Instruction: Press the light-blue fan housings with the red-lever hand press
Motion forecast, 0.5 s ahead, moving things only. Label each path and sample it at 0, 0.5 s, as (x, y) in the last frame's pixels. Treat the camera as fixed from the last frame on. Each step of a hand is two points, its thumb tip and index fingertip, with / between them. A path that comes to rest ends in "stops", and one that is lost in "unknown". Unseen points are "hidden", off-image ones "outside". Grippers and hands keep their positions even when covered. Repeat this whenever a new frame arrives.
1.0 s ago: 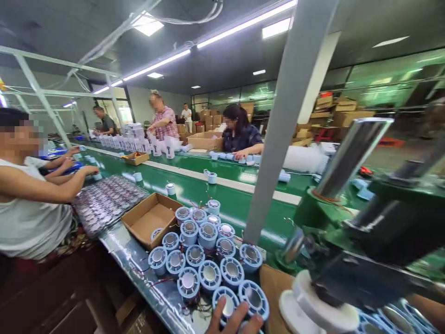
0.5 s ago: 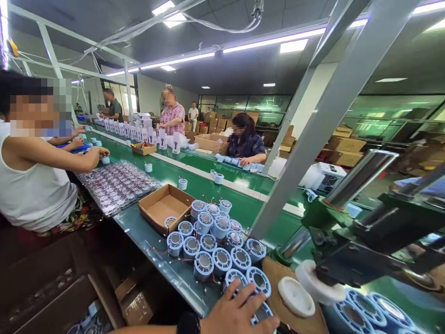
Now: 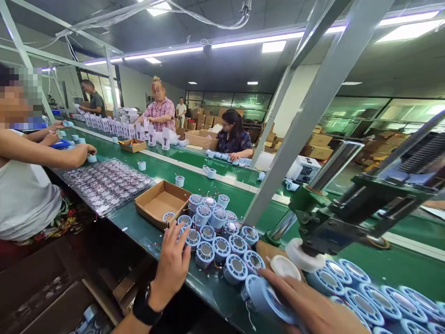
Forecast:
left hand: (186, 243)/(191, 228) (180, 242)/(181, 226)
right hand: (267, 293)/(258, 263) (184, 223)/(188, 209)

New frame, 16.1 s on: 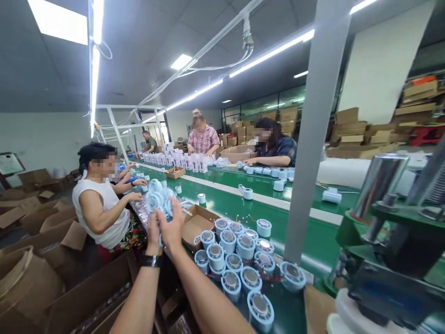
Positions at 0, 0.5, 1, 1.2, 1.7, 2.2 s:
bunch of light-blue plastic rings: (159, 199) (201, 212) (188, 227) stops
right hand: (159, 210)/(168, 197) (198, 207)/(203, 207) (187, 202)/(191, 200) (189, 196)/(193, 191) (182, 193)/(184, 183) outside

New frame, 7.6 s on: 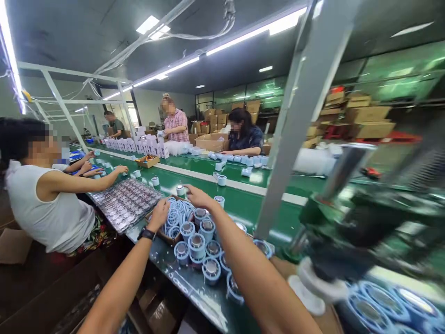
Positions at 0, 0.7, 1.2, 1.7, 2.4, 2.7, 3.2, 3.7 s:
light-blue plastic ring: hidden hidden hidden (246, 323) (260, 314) (258, 316) outside outside
left hand: (171, 204)/(173, 200) (172, 221)/(172, 212) (170, 207)/(169, 208) (242, 318)/(237, 322) (260, 333)/(259, 312) (257, 329)/(253, 307) outside/(268, 308) outside/(270, 324)
right hand: (183, 194)/(184, 189) outside unknown

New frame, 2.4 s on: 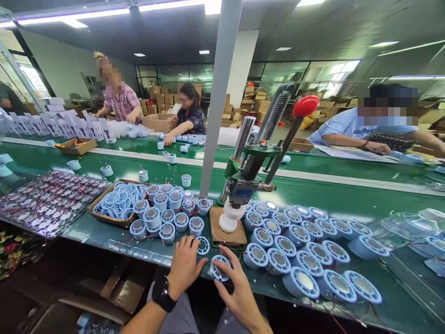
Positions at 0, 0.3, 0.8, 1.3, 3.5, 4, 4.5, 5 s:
light-blue plastic ring: (202, 246) (200, 247) (209, 257) (209, 258) hidden hidden hidden hidden
light-blue fan housing: (220, 268) (219, 268) (210, 262) (209, 262) (227, 223) (230, 222) (410, 309) (372, 275)
left hand: (202, 257)/(201, 245) (200, 255)/(197, 243) (207, 267)/(205, 237) (210, 269)/(207, 248) (201, 247)/(204, 223) (131, 197)/(135, 190) unknown
right hand: (221, 278)/(211, 261) (217, 272)/(223, 252) (213, 270)/(221, 243) (213, 269)/(213, 244) (246, 201)/(277, 185) (224, 219)/(251, 210) (379, 292)/(427, 298) (322, 260)/(326, 247)

